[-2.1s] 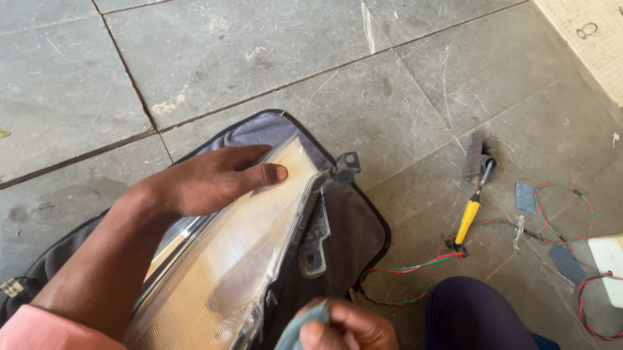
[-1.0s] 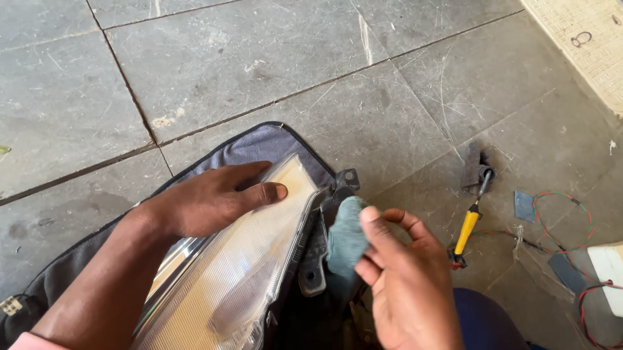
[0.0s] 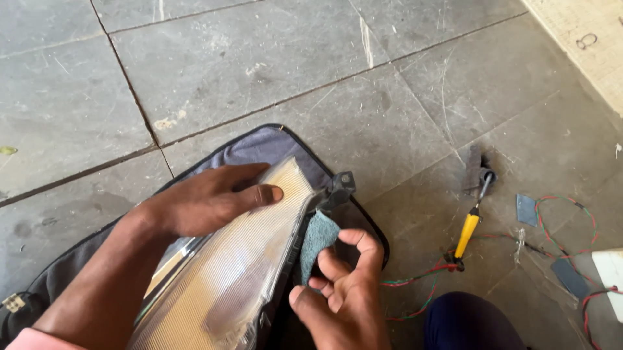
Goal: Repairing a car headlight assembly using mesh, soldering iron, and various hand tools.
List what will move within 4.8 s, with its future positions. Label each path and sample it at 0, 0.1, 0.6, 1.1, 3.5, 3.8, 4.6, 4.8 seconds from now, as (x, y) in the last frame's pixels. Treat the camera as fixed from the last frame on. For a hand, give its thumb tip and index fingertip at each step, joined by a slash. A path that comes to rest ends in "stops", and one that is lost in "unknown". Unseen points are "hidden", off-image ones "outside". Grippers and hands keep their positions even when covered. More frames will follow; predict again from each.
car headlight assembly: (212, 290) (210, 289) (204, 291) (213, 268) (195, 294) (198, 295) (182, 317) outside
small piece of wire mesh: hidden hidden hidden hidden hidden hidden (328, 323) (334, 304)
left hand: (284, 190)/(261, 171) (284, 192)/(259, 169) (278, 194)/(258, 172) (277, 187)/(256, 165) (269, 188)/(248, 168) (272, 188)/(249, 168) (265, 197)/(242, 147) (280, 257)/(273, 209)
right hand: (301, 293)/(343, 233) (312, 283)/(349, 223) (308, 325)/(309, 262) (305, 309)/(318, 239) outside outside (339, 326)/(328, 307) (347, 308)/(338, 292)

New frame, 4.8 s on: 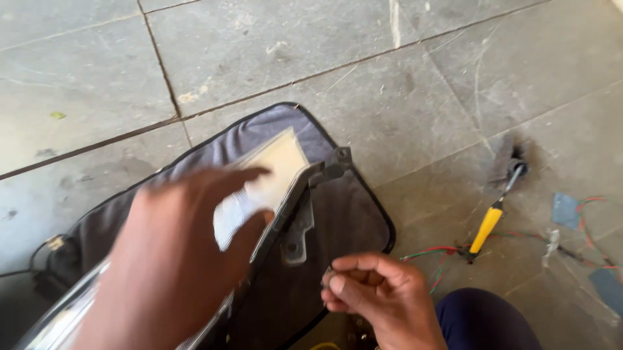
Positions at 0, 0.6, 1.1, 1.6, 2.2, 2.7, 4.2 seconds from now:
small piece of wire mesh: (328, 277) (321, 297) (319, 295) (323, 298) (327, 288) (307, 273) (303, 232)
left hand: (264, 219)/(263, 176) (317, 309)/(313, 287) (320, 312)/(309, 290) (316, 311)/(316, 292) (321, 312)/(323, 279) (310, 289)/(296, 250) (297, 234)/(281, 210)
right hand: (339, 282)/(335, 266) (338, 301)/(330, 288) (334, 300)/(323, 285) (330, 304)/(322, 294) (326, 292)/(320, 285) (316, 278)/(311, 270) (338, 260)/(308, 226)

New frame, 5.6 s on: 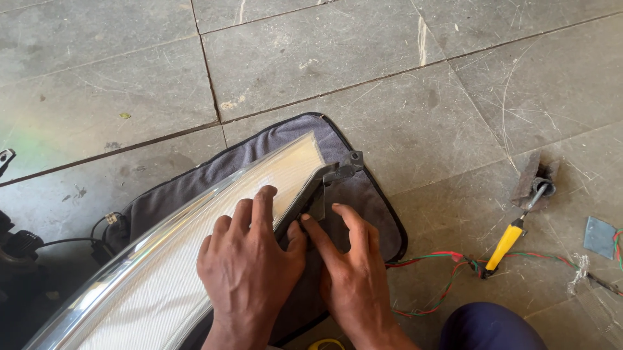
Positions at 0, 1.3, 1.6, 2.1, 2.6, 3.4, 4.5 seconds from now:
car headlight assembly: (190, 272) (190, 272) (190, 272) (190, 272) (190, 272) (191, 241) (208, 230)
small piece of wire mesh: (300, 224) hidden hidden hidden hidden (309, 215) (309, 215)
yellow-handled soldering iron: (516, 227) (597, 241) (524, 217) (402, 198) (390, 198) (381, 202) (380, 201)
left hand: (294, 228)/(265, 191) (303, 228)/(268, 179) (304, 227)/(272, 181) (306, 226)/(275, 177) (308, 225)/(276, 178) (285, 179)/(264, 167) (274, 169)/(261, 164)
right hand: (331, 254)/(308, 217) (574, 264)/(576, 250) (528, 234)/(516, 205) (429, 208)/(410, 183) (422, 208)/(400, 183) (418, 214)/(395, 186) (413, 215)/(398, 189)

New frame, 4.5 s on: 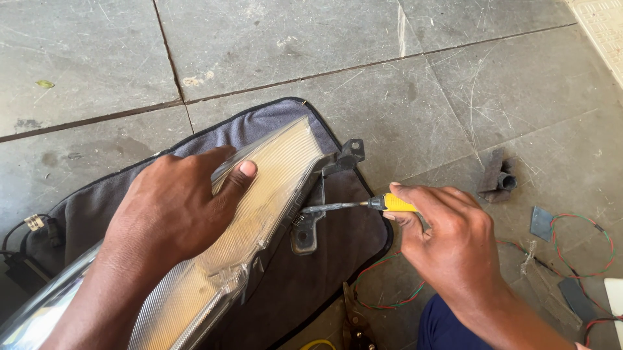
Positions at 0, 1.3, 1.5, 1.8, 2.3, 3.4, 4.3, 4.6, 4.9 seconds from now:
right hand: (409, 214)/(398, 188) (404, 214)/(396, 190) (404, 214)/(396, 190) (401, 215)/(397, 191) (402, 222)/(400, 193) (386, 211)/(387, 187) (383, 212)/(386, 189) (384, 214)/(388, 189) (392, 218)/(391, 193)

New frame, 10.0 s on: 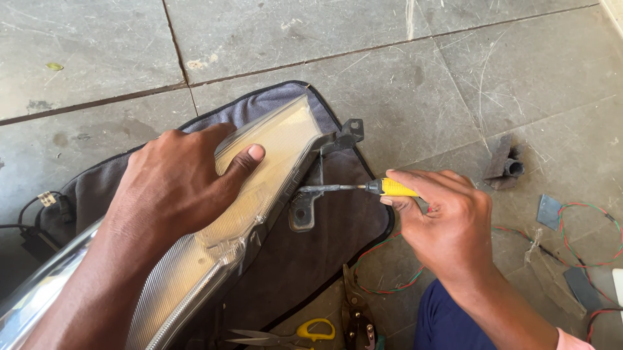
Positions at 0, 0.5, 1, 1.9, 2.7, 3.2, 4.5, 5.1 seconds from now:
car headlight assembly: (191, 233) (187, 231) (181, 230) (183, 231) (182, 232) (182, 232) (176, 233) (176, 233)
yellow-handled soldering iron: (384, 187) (386, 182) (370, 159) (332, 131) (334, 132) (332, 133) stops
left hand: (264, 155)/(228, 137) (259, 155)/(229, 139) (247, 142)/(229, 139) (247, 138)/(229, 140) (246, 138)/(227, 145) stops
right hand: (395, 197)/(393, 171) (409, 192)/(395, 163) (386, 161)/(381, 147) (344, 134)/(350, 98) (345, 135)/(357, 101) (348, 136)/(359, 108) (346, 141)/(355, 109) (349, 136)/(353, 116)

